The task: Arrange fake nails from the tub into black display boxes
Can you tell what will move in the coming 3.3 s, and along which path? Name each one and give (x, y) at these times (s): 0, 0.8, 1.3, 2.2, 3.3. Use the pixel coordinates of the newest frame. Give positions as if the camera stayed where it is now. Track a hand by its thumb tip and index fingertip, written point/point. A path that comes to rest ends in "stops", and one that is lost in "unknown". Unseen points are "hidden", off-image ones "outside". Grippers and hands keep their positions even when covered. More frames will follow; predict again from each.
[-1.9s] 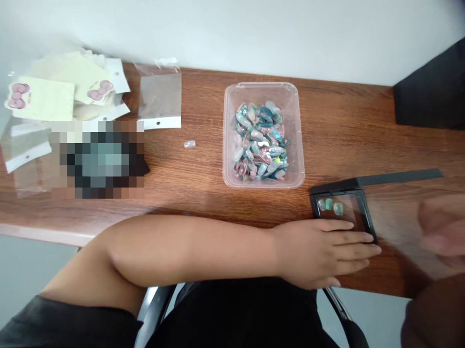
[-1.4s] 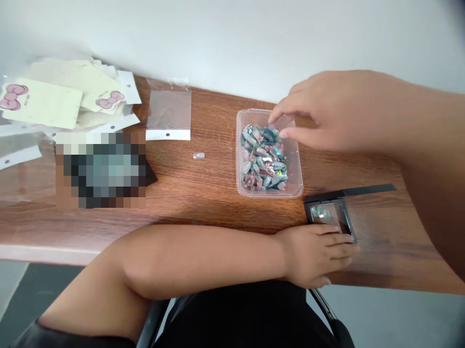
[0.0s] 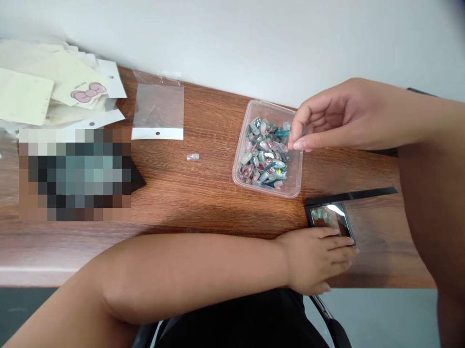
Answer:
pinkish fake nail: (289, 146) (298, 139) (267, 130) hidden hidden
right hand: (296, 152)/(292, 144) (295, 135)/(301, 143) (278, 132)/(272, 129) (283, 144)/(290, 143) (279, 162)/(278, 155)

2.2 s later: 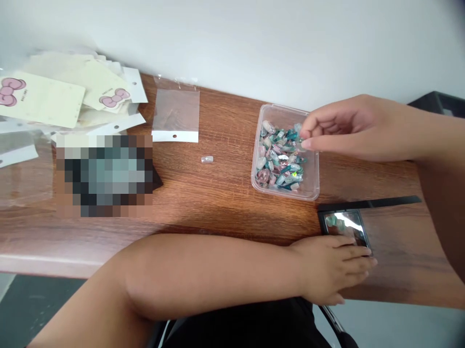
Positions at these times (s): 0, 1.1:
right hand: (299, 148)/(304, 146) (293, 165)/(291, 158)

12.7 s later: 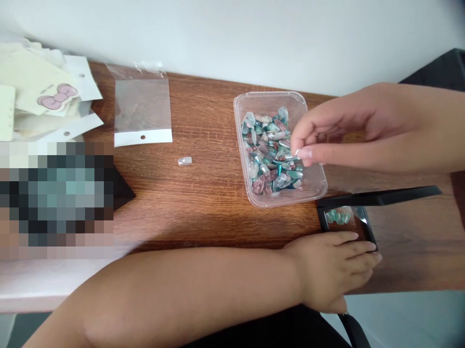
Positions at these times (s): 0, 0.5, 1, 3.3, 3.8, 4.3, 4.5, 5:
small teal fake nail: hidden hidden hidden outside (370, 211) (351, 208) stops
left hand: (347, 302)/(370, 271) (347, 300)/(370, 273) (348, 291)/(370, 277) stops

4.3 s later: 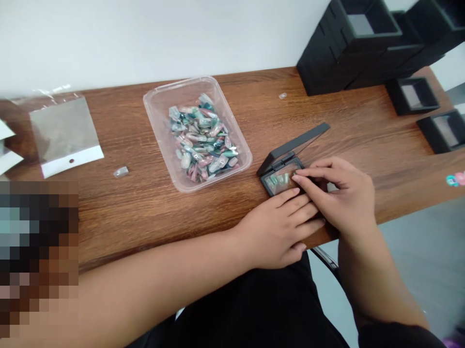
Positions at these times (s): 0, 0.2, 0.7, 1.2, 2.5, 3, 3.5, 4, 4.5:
right hand: (298, 178)/(297, 174) (300, 174)/(299, 174) (302, 175)/(304, 180) (296, 175)/(299, 178) (292, 179)/(284, 170) (310, 181)/(306, 173) unknown

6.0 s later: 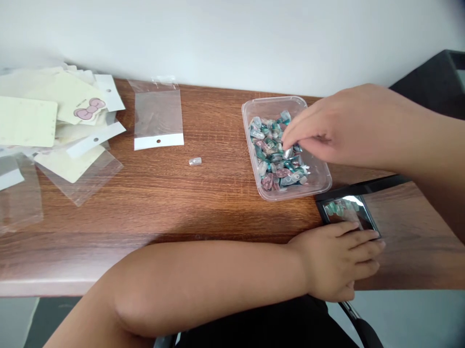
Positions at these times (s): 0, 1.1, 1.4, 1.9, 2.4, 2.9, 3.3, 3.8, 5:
glossy green fake nail: (288, 152) (390, 218) outside hidden (392, 235) (359, 222) (348, 221) (347, 219) (343, 224)
left hand: (356, 282)/(378, 264) (356, 284)/(378, 264) (357, 280)/(377, 259) (354, 275)/(387, 263) (348, 288)/(382, 283) (350, 296)/(376, 285) (346, 290)/(375, 285) stops

